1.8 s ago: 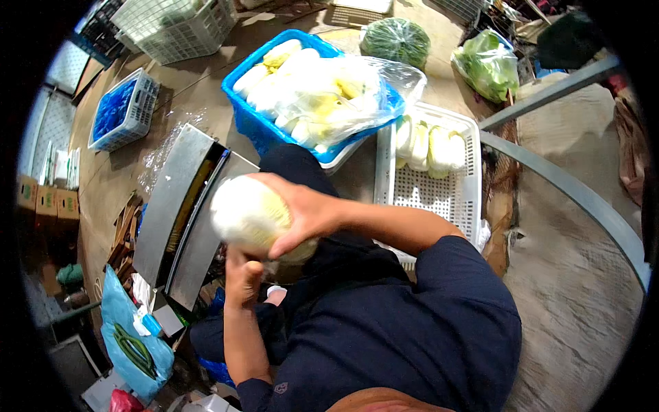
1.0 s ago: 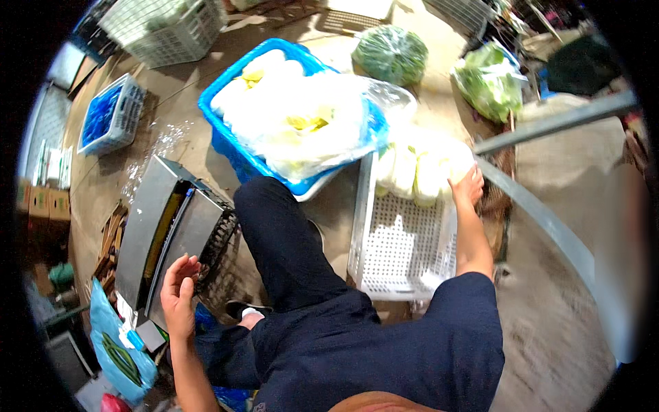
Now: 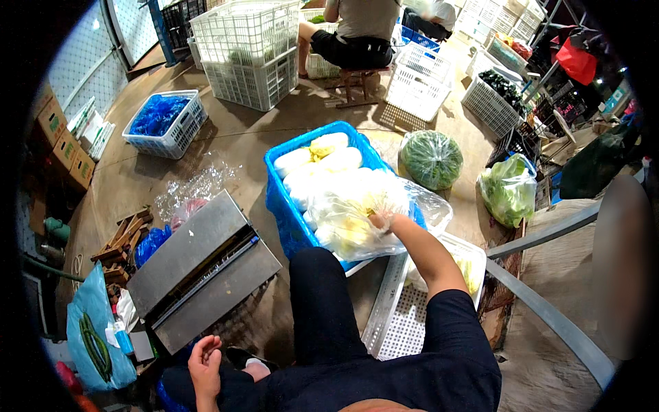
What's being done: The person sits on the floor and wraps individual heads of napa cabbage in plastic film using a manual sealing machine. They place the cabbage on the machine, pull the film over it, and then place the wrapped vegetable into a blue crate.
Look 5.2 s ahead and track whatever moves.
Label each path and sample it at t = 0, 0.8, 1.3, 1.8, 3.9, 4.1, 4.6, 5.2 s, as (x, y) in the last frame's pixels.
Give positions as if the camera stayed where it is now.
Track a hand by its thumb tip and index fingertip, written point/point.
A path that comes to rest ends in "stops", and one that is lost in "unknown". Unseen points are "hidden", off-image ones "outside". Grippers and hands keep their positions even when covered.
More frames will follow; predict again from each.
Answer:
napa cabbage: hidden hidden hidden (367, 225) (377, 228) (381, 228) (379, 226) (433, 225)
left hand: (218, 350)/(212, 338) (220, 341)/(216, 331) (220, 340)/(215, 328) (223, 341)/(218, 329) (218, 341)/(213, 328) (217, 338)/(213, 325) (219, 334)/(215, 322) (207, 332)/(204, 317)
right hand: (371, 235)/(368, 224) (371, 225)/(369, 203) (374, 221)/(365, 193) (374, 227)/(370, 202) (383, 241)/(388, 232) (386, 246)/(391, 232) (378, 239)/(382, 222) (444, 228)/(462, 218)

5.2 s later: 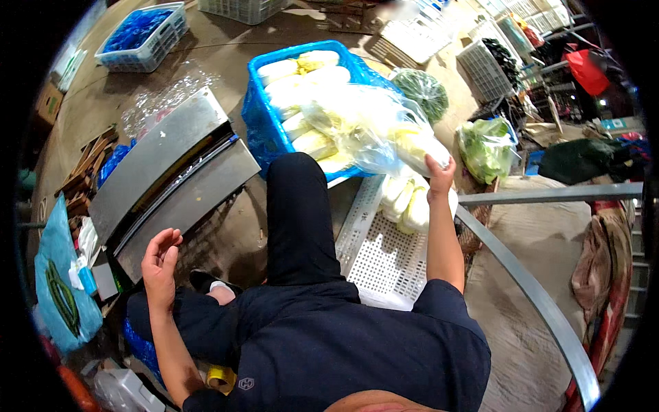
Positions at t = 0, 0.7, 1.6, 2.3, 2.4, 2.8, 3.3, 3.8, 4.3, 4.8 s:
napa cabbage: (420, 149) (305, 145) (144, 162) (146, 160) (146, 160) (146, 160) (162, 145) (178, 177) (207, 213) (205, 202)
clear plastic bag: (366, 126) (354, 136) stops
clear plastic wrapping film: hidden hidden hidden (177, 186) (186, 205) (139, 169) (165, 161) (170, 186) (178, 204) (180, 200)
left hand: (174, 248)/(171, 230) (198, 245)/(193, 220) (149, 238)/(144, 225) (135, 217)/(143, 216) (142, 248)/(151, 245) (77, 214)/(83, 201) (153, 173)/(126, 154) (168, 222)/(138, 190) (188, 235)/(179, 228) (211, 228)/(189, 192)
right hand: (428, 156)/(445, 153) (379, 137)/(344, 125) (187, 113)/(203, 100) (218, 140)/(217, 150) (240, 152)/(238, 163) (218, 81)/(206, 86) (193, 150)/(170, 104) (210, 189)/(182, 138) (215, 204)/(222, 190) (211, 176)/(230, 176)

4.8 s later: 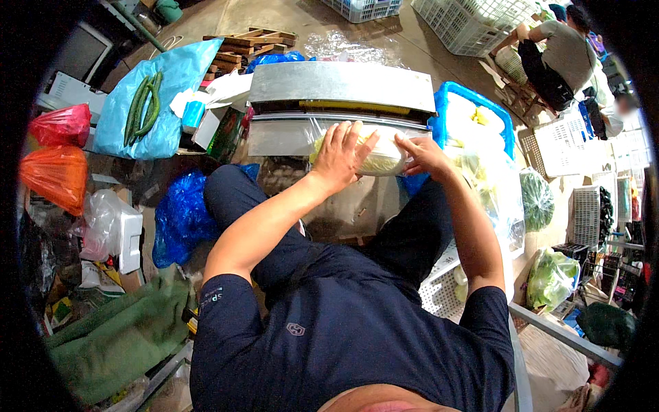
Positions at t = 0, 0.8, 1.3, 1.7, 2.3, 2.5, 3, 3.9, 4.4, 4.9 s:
napa cabbage: (366, 150) (368, 154) (367, 160) (369, 163) (372, 153) (368, 148) (374, 148) (345, 188) (344, 186) (353, 211)
clear plastic wrapping film: (355, 131) (354, 130) (359, 133) (354, 134) hidden hidden hidden (353, 189) (364, 183) (393, 197)
left hand: (358, 172)/(381, 132) (358, 176)/(376, 129) (357, 179)/(373, 138) (361, 180)/(378, 147) (366, 175)/(379, 146) (370, 163)/(375, 133) (360, 171)/(375, 123) (352, 210)/(362, 160) (352, 196)/(360, 166) (347, 235)/(370, 195)
right hand: (397, 137)/(400, 150) (387, 180)/(400, 133) (433, 129)/(433, 126) (425, 131)/(426, 128) (286, 129)/(288, 124) (263, 153)/(262, 135) (411, 170)/(425, 144) (406, 208)/(412, 155) (379, 177)/(398, 165) (409, 160)/(418, 165)

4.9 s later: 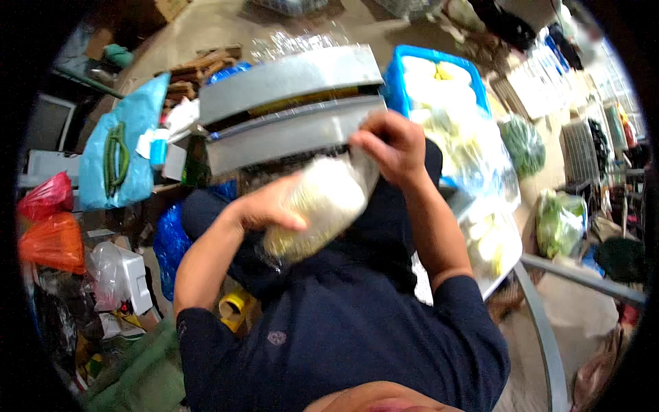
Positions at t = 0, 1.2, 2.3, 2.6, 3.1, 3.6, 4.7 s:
napa cabbage: (317, 208) (327, 231) (241, 129) (244, 134) (234, 133) (245, 129) (283, 139)
clear plastic wrapping film: (345, 185) (327, 231) (306, 155) (308, 127) (308, 152) (284, 144) hidden
left hand: (305, 234)/(329, 188) (282, 253)/(344, 215) (192, 164)/(234, 97) (204, 166)/(221, 122) (184, 161)/(201, 120) (201, 161)/(220, 115) (242, 167)/(280, 140)
right hand: (349, 144)/(361, 146) (297, 156)/(285, 155) (328, 137)/(310, 142) (346, 112)/(334, 130) (336, 137)/(332, 157) (284, 138)/(276, 135) (310, 87)/(309, 63)

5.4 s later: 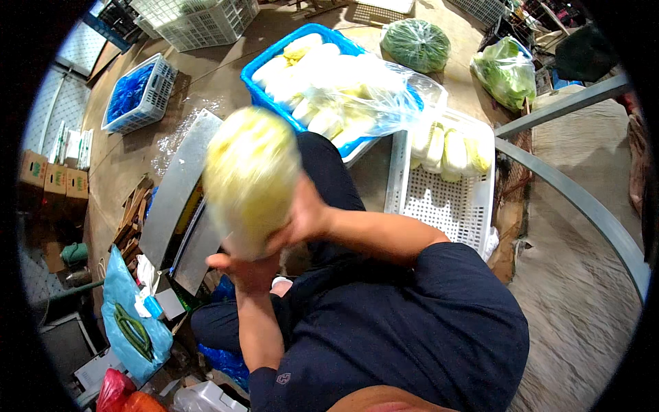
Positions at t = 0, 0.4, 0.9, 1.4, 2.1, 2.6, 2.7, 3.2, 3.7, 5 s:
napa cabbage: (252, 177) (433, 151) (461, 140) (460, 143) (460, 143) (460, 143) (460, 143) (460, 143) (460, 143) hidden
napa cabbage: hidden hidden hidden hidden (350, 102) (350, 96) (347, 93) (376, 86) (478, 106) (230, 170)
clear plastic bag: (376, 98) (376, 98) (376, 98) (362, 103) (361, 103) (364, 104) (362, 104) (375, 82) (392, 89) (392, 89)
left hand: (209, 267)/(240, 205) (284, 220)/(284, 190) (250, 212)/(251, 195) (275, 197)/(269, 177) (251, 228)/(245, 214) (248, 235)/(242, 223) (247, 237)/(242, 224) (252, 236)/(245, 220) (242, 239)/(239, 222) (246, 225)/(220, 213)
right hand: (270, 250)/(256, 148) (447, 138)/(439, 138) (452, 146)/(476, 132) (386, 117)/(385, 116) (333, 89)/(338, 83) (322, 85)/(328, 86) (322, 85)/(327, 83) (370, 87)/(365, 69) (478, 93)/(477, 94) (227, 178)/(225, 152)

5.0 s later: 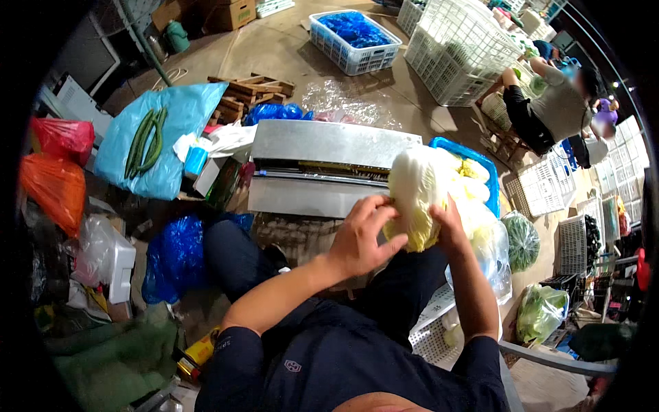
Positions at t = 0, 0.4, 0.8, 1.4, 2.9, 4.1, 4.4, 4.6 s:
napa cabbage: (417, 196) (363, 130) (349, 132) (350, 131) (352, 128) (357, 209) stops
clear plastic wrapping film: hidden hidden hidden (347, 173) (350, 148) (353, 189) (357, 190) (347, 192)
left hand: (403, 241)/(397, 212) (384, 173)/(372, 159) (360, 164)/(357, 160) (297, 161)/(296, 165) (334, 149)/(325, 107) (354, 233)/(361, 193) (346, 228)/(359, 191) (351, 220)/(368, 197)
right hand: (436, 210)/(425, 183) (370, 145)/(356, 108) (354, 141)/(344, 106) (402, 165)/(404, 168) (379, 156)/(386, 122) (382, 211)/(384, 214) (409, 191)/(409, 194) (369, 171)/(369, 168)

